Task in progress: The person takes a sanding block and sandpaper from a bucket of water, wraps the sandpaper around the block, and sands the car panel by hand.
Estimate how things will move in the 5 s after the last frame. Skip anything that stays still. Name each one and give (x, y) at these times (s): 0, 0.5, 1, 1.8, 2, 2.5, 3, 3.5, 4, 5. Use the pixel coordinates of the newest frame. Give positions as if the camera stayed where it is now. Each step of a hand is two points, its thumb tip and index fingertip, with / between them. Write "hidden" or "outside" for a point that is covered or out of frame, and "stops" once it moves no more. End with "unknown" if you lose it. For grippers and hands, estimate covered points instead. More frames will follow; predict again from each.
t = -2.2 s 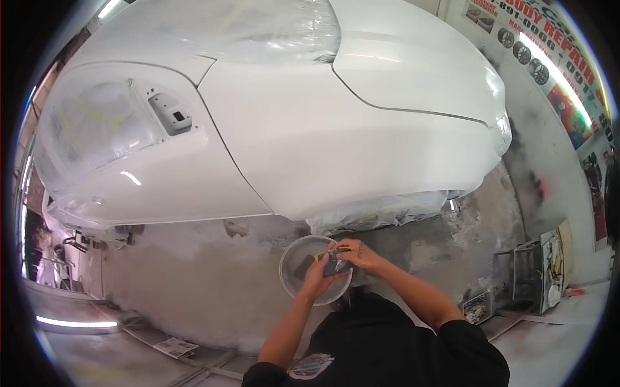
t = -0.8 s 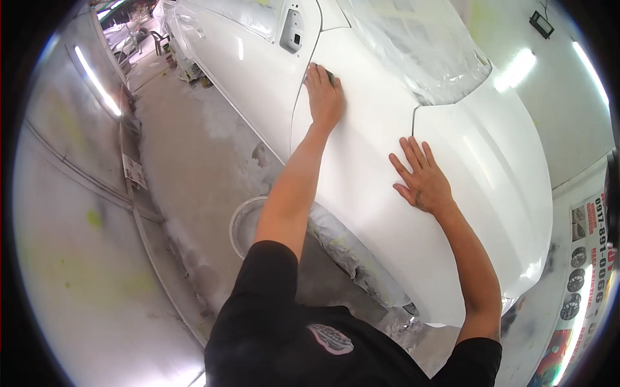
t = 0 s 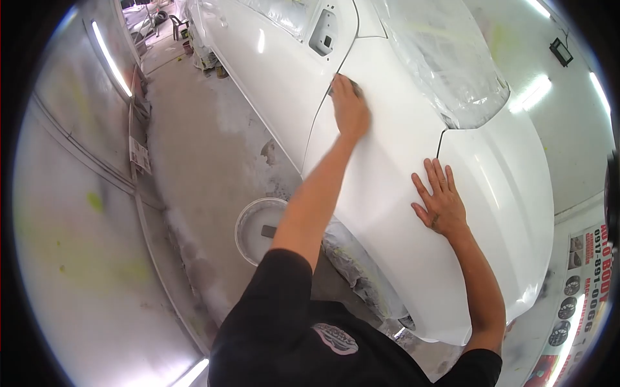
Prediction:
yellow sanding block wrapped in dark grey sandpaper: (345, 90) (351, 100) (372, 100) (384, 108) (367, 59) (366, 95) (380, 120) (396, 115) (387, 84) (420, 158)
left hand: (360, 91)/(343, 77) (367, 101)/(350, 85) (387, 108)/(378, 85) (392, 124)/(396, 101) (383, 72)/(378, 49) (375, 109)/(378, 87) (390, 129)/(395, 105) (400, 129)/(408, 107) (397, 96)/(395, 75) (428, 176)/(433, 150)
right hand: (416, 205)/(416, 175) (417, 205)/(416, 176) (416, 205)/(416, 175) (416, 204)/(416, 174) (416, 205)/(414, 176) (415, 206)/(413, 179) (416, 205)/(414, 175) (417, 204)/(417, 176) (424, 197)/(423, 174) (438, 189)/(442, 166)

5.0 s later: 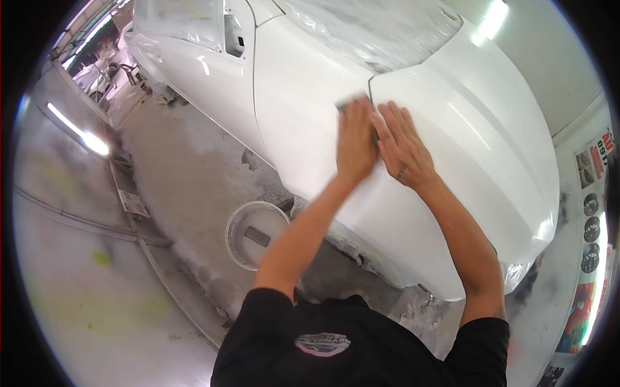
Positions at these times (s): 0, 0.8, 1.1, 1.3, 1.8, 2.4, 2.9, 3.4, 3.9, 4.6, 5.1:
yellow sanding block wrapped in dark grey sandpaper: (356, 116) (364, 125) (368, 118) (362, 102) (339, 135) (280, 121) (269, 114) (260, 109) (283, 121) (278, 122) (261, 109)
left hand: (373, 132)/(367, 103) (381, 139)/(377, 112) (388, 131)/(381, 101) (384, 112)/(372, 83) (357, 140)/(340, 120) (292, 118)/(276, 108) (278, 109)/(266, 100) (270, 105)/(255, 100) (297, 118)/(279, 109) (290, 117)/(273, 109) (276, 101)/(261, 99)
right hand: (385, 142)/(375, 115) (388, 135)/(378, 108) (395, 133)/(390, 107) (395, 136)/(391, 110) (376, 142)/(368, 119) (367, 144)/(359, 121) (364, 150)/(353, 124) unknown

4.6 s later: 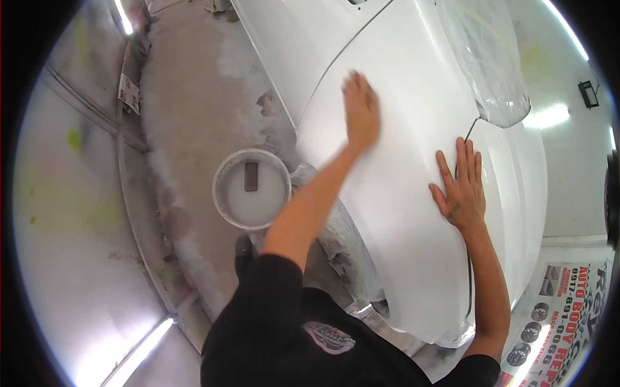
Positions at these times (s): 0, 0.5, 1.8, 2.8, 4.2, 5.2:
yellow sanding block wrapped in dark grey sandpaper: (358, 92) (347, 67) (354, 77) (416, 103) (384, 156) (328, 88)
left hand: (375, 96)/(360, 76) (370, 72)/(351, 58) (370, 81)/(356, 62) (430, 115)/(427, 90) (399, 168)/(387, 143) (336, 85)/(325, 78)
right hand: (435, 184)/(440, 151) (434, 186)/(440, 155) (435, 185)/(441, 154) (468, 180)/(481, 155) (461, 177)/(465, 152) (453, 176)/(454, 151)

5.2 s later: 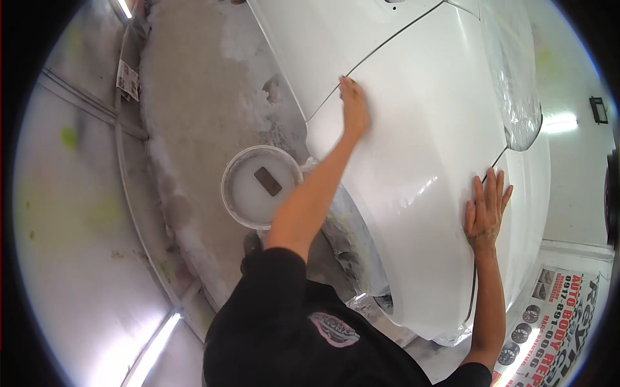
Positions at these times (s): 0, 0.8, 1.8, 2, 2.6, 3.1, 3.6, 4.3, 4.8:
yellow sanding block wrapped in dark grey sandpaper: (350, 89) (351, 125) (373, 175) (354, 119) (421, 218) (454, 218) (462, 201) (426, 242) (406, 240)
left hand: (359, 87)/(346, 77) (363, 124)/(345, 112) (387, 181)/(372, 158) (373, 129)/(355, 113) (435, 228)/(429, 204) (458, 230)/(466, 210) (464, 213)/(475, 193) (435, 252)/(435, 231) (412, 249)/(413, 232)
right hand: (474, 201)/(479, 177) (467, 199)/(474, 174) (466, 199)/(472, 174) (467, 199)/(472, 176) (475, 204)/(482, 186) (473, 266)/(481, 252) (473, 266)/(480, 253) (473, 266)/(480, 251) (472, 262)/(479, 247)

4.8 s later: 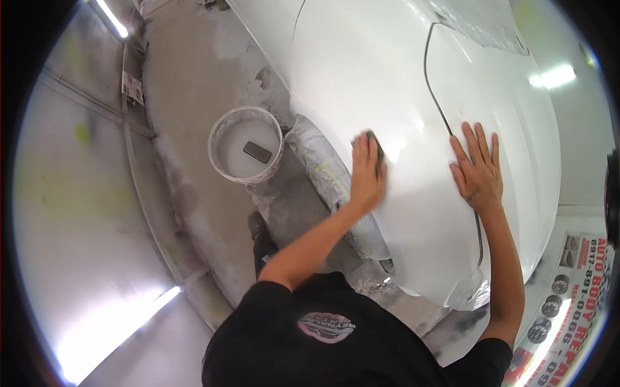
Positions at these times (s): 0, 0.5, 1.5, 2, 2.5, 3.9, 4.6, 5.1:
yellow sanding block wrapped in dark grey sandpaper: (369, 150) (344, 133) (301, 103) (298, 102) (298, 86) (297, 95) (289, 93) (290, 86)
left hand: (381, 163)/(372, 138) (359, 141)/(341, 123) (303, 95)/(300, 97) (306, 95)/(299, 96) (304, 81)/(298, 80) (298, 94)/(295, 90) (291, 87)/(285, 89) (291, 83)/(291, 86)
right hand: (455, 163)/(454, 138) (457, 161)/(452, 136) (454, 161)/(454, 134) (398, 78)/(391, 51) (404, 81)/(401, 55) (402, 83)/(400, 55) (402, 83)/(400, 54) (398, 79)/(394, 52)

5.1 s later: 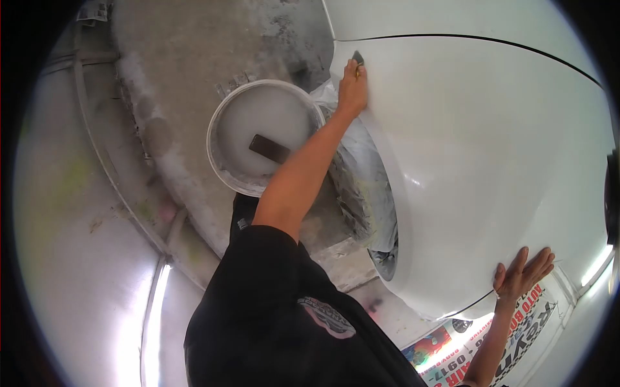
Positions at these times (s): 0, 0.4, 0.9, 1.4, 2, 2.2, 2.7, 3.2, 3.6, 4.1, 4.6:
yellow sanding block wrapped in dark grey sandpaper: (356, 65) (351, 68) (370, 85) (357, 74) (344, 64) (394, 79) (406, 73) (362, 49) (345, 52) (342, 39) (346, 50)
left hand: (363, 67)/(355, 60) (358, 70)/(351, 64) (379, 94)/(370, 81) unknown

